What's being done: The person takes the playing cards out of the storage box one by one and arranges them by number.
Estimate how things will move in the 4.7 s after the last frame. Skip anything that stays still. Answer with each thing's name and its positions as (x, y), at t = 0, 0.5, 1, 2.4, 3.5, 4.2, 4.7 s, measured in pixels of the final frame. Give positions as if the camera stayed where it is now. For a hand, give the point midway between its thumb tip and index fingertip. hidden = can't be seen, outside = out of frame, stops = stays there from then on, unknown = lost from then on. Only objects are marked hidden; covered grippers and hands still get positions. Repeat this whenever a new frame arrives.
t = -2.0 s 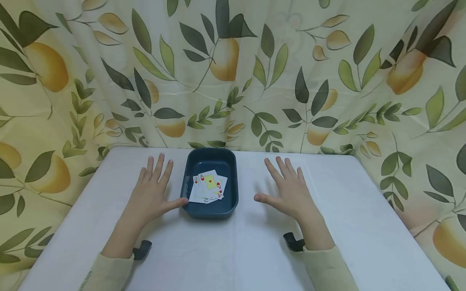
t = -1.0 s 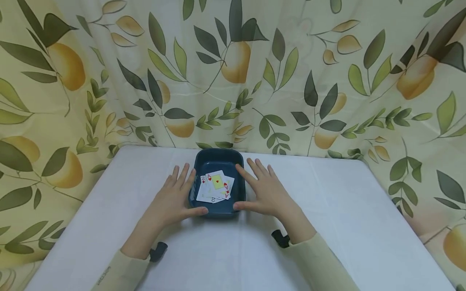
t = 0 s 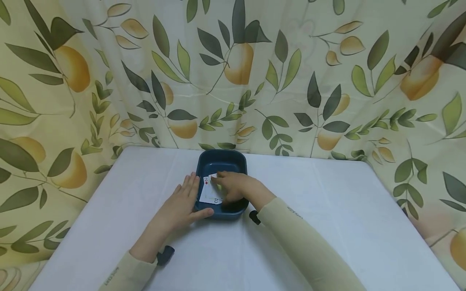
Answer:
ace of hearts card: (218, 185) (217, 187) (218, 189) (241, 167) (261, 165) (259, 173) (260, 174)
right hand: (224, 191) (222, 195) (220, 191) (241, 165) (261, 166) (260, 174) (261, 175)

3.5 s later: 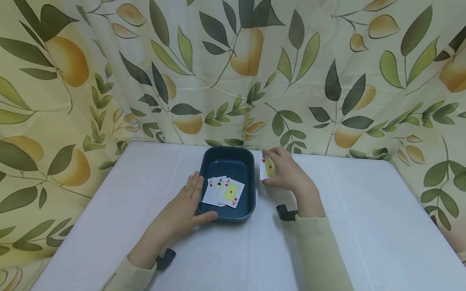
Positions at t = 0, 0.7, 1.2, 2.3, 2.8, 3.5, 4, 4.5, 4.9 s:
ace of hearts card: (269, 167) (268, 174) stops
right hand: (270, 166) (269, 174) (270, 174) (257, 165) (235, 182) (233, 197) (231, 197) (233, 191) (237, 183)

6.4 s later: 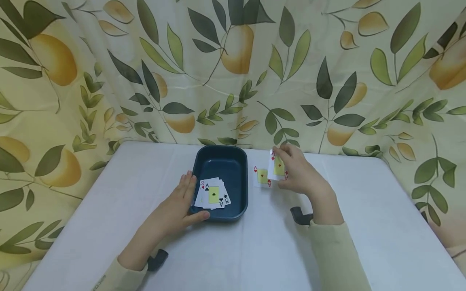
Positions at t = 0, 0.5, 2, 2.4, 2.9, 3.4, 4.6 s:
ace of hearts card: (262, 176) (262, 176) (262, 176) (256, 170) (254, 168) stops
right hand: (285, 165) (289, 170) (275, 187) (262, 184) (260, 181) (256, 170) (218, 192)

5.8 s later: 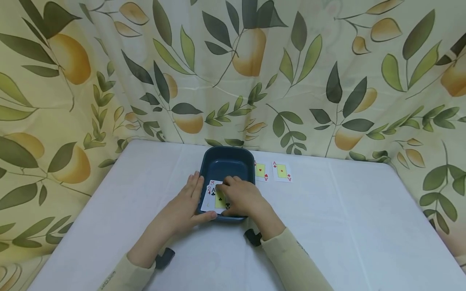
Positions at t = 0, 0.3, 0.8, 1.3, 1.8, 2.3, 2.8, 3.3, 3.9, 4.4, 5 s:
ace of clubs card: (220, 199) (220, 199) (221, 199) (222, 199) (223, 198) (225, 190) (249, 177) (270, 172) (288, 170) (304, 166) (310, 166)
right hand: (227, 201) (226, 201) (226, 200) (225, 197) (226, 195) (229, 189) (253, 175) (272, 171) (292, 168) (306, 165) (314, 165)

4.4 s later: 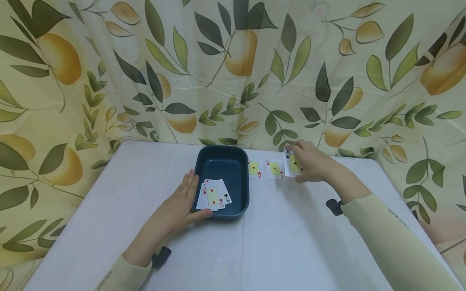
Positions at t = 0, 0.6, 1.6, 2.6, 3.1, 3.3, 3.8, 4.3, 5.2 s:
ace of clubs card: (295, 163) (301, 163) (299, 167) (298, 171) stops
right hand: (298, 162) (305, 162) (305, 168) (304, 170) (290, 165) (276, 166) (248, 175) (230, 187) (219, 197)

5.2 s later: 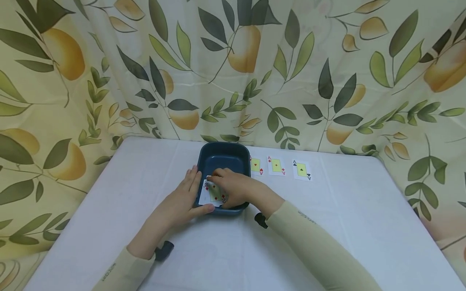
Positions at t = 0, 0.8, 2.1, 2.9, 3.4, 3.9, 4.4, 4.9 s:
ten of diamonds card: (215, 192) (214, 194) (222, 184) (243, 181) (258, 180) (266, 184) (263, 187) (259, 189)
right hand: (221, 193) (220, 196) (226, 185) (247, 181) (263, 181) (271, 185) (269, 188) (264, 189)

